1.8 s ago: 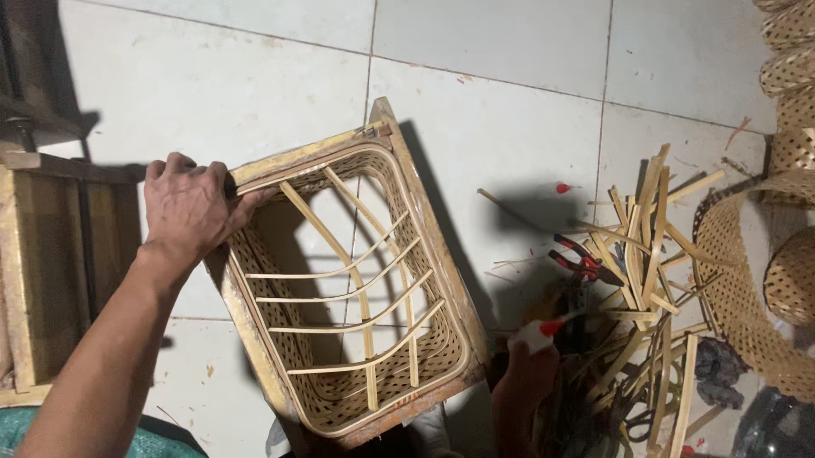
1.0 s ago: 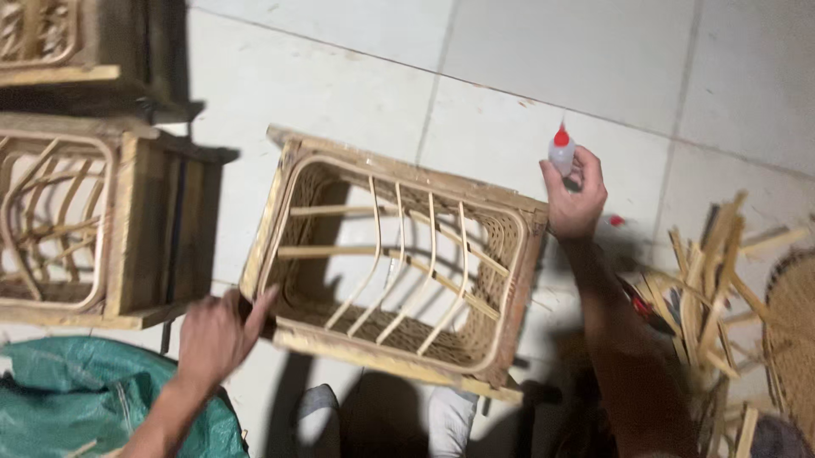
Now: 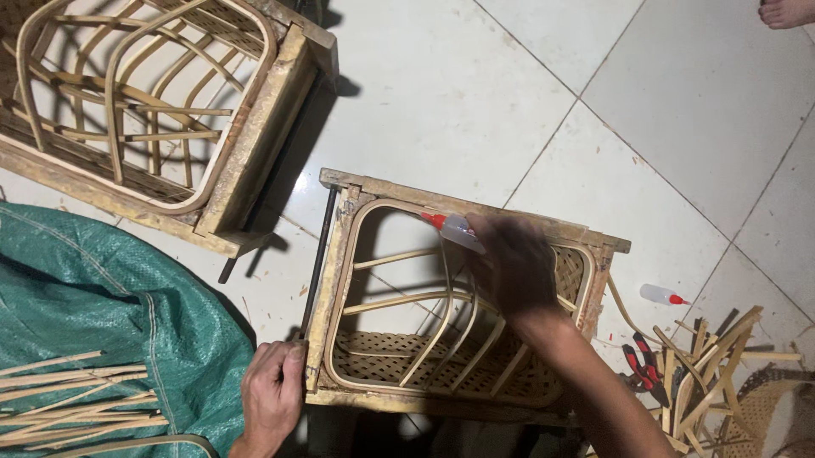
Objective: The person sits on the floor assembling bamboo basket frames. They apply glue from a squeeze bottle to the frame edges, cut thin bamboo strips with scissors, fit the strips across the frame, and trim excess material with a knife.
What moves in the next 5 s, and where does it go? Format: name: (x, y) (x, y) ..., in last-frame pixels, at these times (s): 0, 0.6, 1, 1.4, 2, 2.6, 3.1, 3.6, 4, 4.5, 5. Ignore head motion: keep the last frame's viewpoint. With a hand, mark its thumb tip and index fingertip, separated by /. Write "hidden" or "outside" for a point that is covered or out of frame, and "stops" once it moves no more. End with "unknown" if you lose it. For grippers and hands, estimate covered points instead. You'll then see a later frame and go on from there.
wooden mold frame with woven bamboo basket: (456, 303) (443, 309) (438, 307) (437, 306) (427, 307) (416, 309) (414, 307) (413, 304) (405, 304) (397, 299) (394, 292)
glue squeeze bottle with red nozzle: (458, 230) (482, 238) (504, 242) (504, 241) (531, 247) (562, 257) (565, 259) (589, 266) (612, 274) (627, 283) (559, 343)
left hand: (296, 347)/(301, 351) (284, 350)/(288, 355) (280, 347)/(283, 357) (282, 344)/(285, 352) (280, 338)/(279, 346) (279, 332)/(280, 335) (281, 327)/(283, 333) (282, 326)/(283, 330) (277, 325)/(287, 333) (271, 330)/(279, 330) (266, 331)/(276, 338)
right hand: (467, 249)/(471, 218) (478, 258)/(495, 231) (503, 262)/(518, 235) (504, 258)/(521, 233) (535, 267)/(545, 241) (566, 279)/(580, 253) (567, 278)/(583, 251) (602, 270)/(608, 257) (617, 291)/(632, 272) (631, 293)/(646, 285) (558, 350)/(552, 358)

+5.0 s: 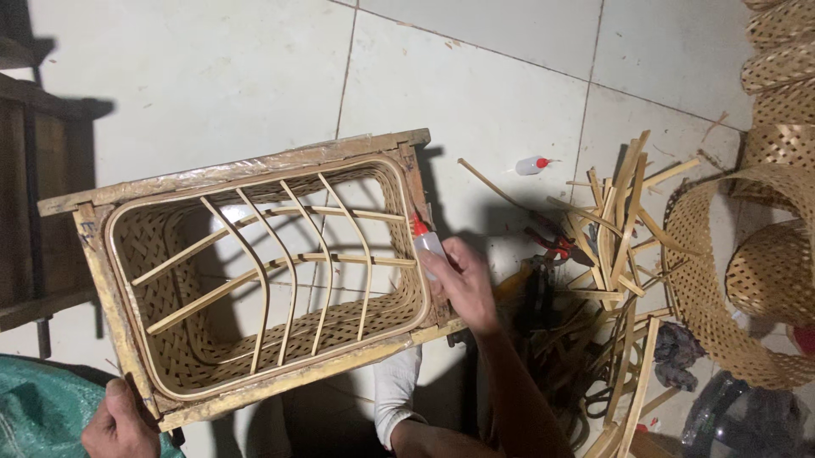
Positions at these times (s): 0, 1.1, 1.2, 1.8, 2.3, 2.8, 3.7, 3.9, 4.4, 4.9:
wooden mold frame with woven bamboo basket: (265, 275) (264, 271) (264, 271) (264, 266) (261, 266) (263, 264) (279, 246) (278, 246) (293, 235) (304, 236)
glue squeeze bottle with red nozzle: (428, 247) (435, 272) (438, 280) (446, 303) (448, 320) (447, 360) (438, 332) (442, 332) (406, 337) (392, 338)
left hand: (110, 369)/(146, 371) (120, 372)/(149, 386) (119, 371)/(149, 392) (119, 371)/(152, 401) (119, 366)/(152, 398) (77, 372)/(126, 385) (104, 345)/(144, 349) (99, 349)/(139, 337) (195, 379)/(115, 356) (209, 392)/(123, 354)
right hand: (426, 254)/(431, 264) (435, 277)/(435, 288) (439, 286)/(438, 297) (445, 306)/(448, 319) (448, 323)/(454, 340) (445, 369)/(443, 369) (451, 343)/(447, 317) (460, 343)/(452, 320) (421, 349)/(413, 322) (407, 351)/(397, 324)

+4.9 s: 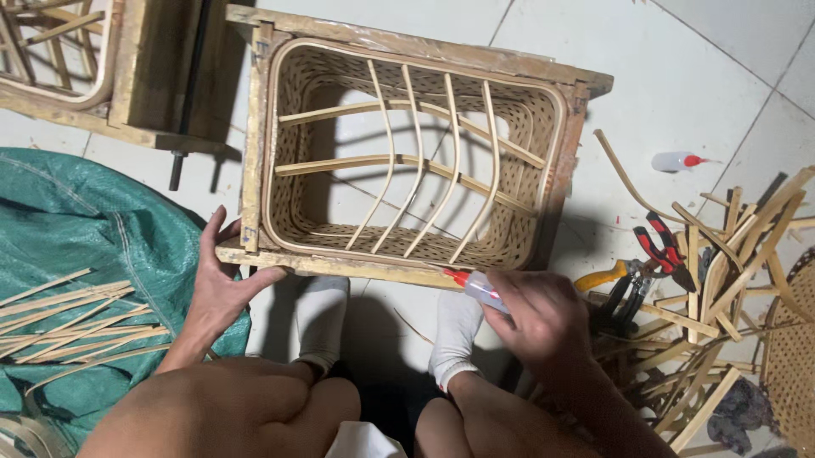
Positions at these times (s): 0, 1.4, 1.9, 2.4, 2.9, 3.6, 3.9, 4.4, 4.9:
wooden mold frame with woven bamboo basket: (410, 159) (417, 150) (421, 149) (422, 149) (423, 151) (422, 145) (420, 145) (421, 145) (416, 150)
glue squeeze bottle with red nozzle: (481, 288) (425, 273) (407, 273) (402, 270) (371, 266) (332, 167) (282, 150) (275, 153) (292, 107)
left hand: (282, 274)/(218, 210) (292, 267)/(227, 211) (295, 266)/(231, 209) (297, 267)/(240, 211) (298, 265)/(242, 210) (277, 242)/(266, 216) (278, 229)/(271, 218) (279, 229)/(272, 219) (276, 230)/(265, 208)
right hand: (490, 305)/(494, 274) (433, 294)/(433, 259) (412, 287)/(413, 263) (411, 288)/(409, 264) (380, 290)/(379, 251) (338, 171)/(326, 146) (292, 137)/(273, 126) (286, 147)/(268, 131) (306, 98)/(285, 76)

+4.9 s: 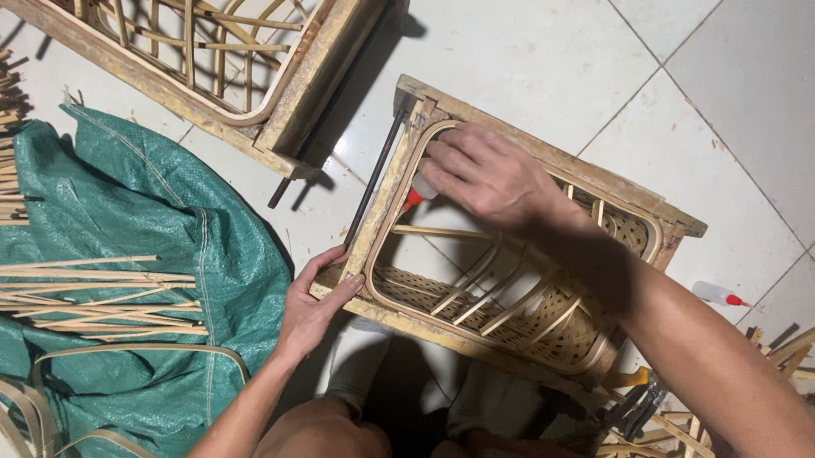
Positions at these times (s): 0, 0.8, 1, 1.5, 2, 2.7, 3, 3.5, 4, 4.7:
wooden mold frame with woven bamboo basket: (509, 244) (510, 246) (505, 245) (488, 247) (453, 247) (453, 248) (455, 251) (466, 249) (470, 245) (479, 246)
glue squeeze bottle with red nozzle: (424, 187) (435, 154) (439, 145) (615, 183) (590, 353) (604, 341) (607, 314) (560, 407) (567, 412) (577, 409)
left hand: (358, 282)/(346, 252) (356, 285)/(345, 253) (354, 286)/(344, 253) (339, 289)/(328, 256) (308, 240)/(310, 225) (310, 243)/(312, 233) (311, 248)/(315, 235) (322, 256)/(322, 235) (320, 251)/(321, 237) (339, 258)/(337, 240)
right hand: (438, 182)/(429, 160) (447, 142)/(442, 123) (457, 132)/(444, 115) (605, 213)/(627, 180) (592, 366)/(578, 358) (612, 343)/(593, 342) (613, 317)/(598, 328) (558, 412)/(555, 412) (556, 422)/(564, 407) (577, 432)/(592, 403)

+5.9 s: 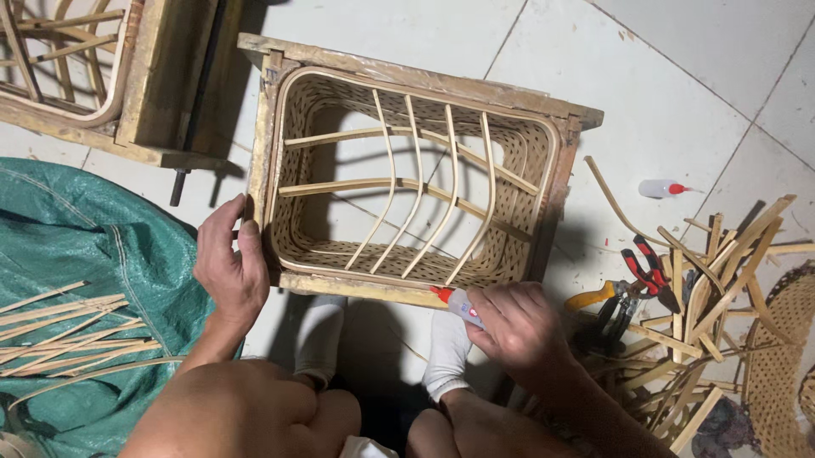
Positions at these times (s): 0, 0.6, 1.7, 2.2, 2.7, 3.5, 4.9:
wooden mold frame with woven bamboo basket: (407, 181) (404, 184) (407, 186) (407, 186) (384, 207) (393, 198) (448, 102)
glue squeeze bottle with red nozzle: (462, 304) (517, 134) (479, 109) (522, 113) (627, 179) (635, 165) (635, 165)
left hand: (247, 222)/(240, 199) (237, 226)/(230, 203) (241, 227)/(232, 206) (244, 227)/(233, 205) (213, 37)/(247, 91) (266, 13)/(276, 56) outside
right hand: (469, 328)/(471, 291) (522, 147)/(534, 119) (486, 118)/(495, 93) (521, 118)/(534, 97) (617, 166)/(617, 154) (598, 149)/(587, 147) (439, 309)/(460, 281)

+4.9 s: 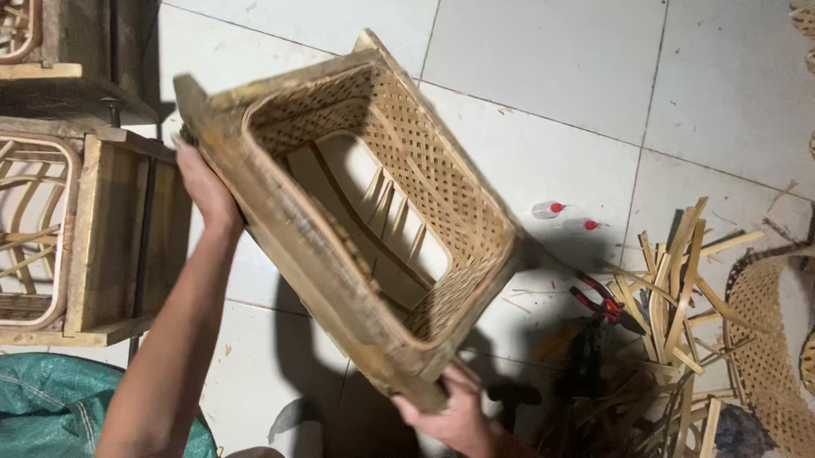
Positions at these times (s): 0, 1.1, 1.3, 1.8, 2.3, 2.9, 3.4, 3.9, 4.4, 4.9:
wooden mold frame with woven bamboo basket: (357, 216) (353, 218) (340, 230) (354, 246) (358, 241) (356, 246) (354, 249) (352, 254) (357, 240) (376, 228)
dark-bladed knife: hidden hidden (570, 374) (593, 392) (461, 383) (453, 379) (510, 382) (475, 378) (473, 370) (329, 389)
left hand: (160, 123)/(180, 124) (312, 343)/(293, 285) (335, 370)/(323, 334) (378, 387)/(359, 359) (403, 374)/(402, 339) (403, 375)/(410, 341) (436, 364)/(428, 347) (270, 338)/(225, 307) (323, 382)/(328, 350) (281, 330)/(273, 296)
right hand: (402, 399)/(414, 366) (539, 385)/(531, 386) (584, 382)/(592, 378) (578, 416)/(585, 404) (487, 418)/(470, 377) (483, 412)/(458, 369) (535, 438)/(523, 391) (477, 403)/(472, 368) (473, 387)/(474, 382) (370, 428)/(341, 382)

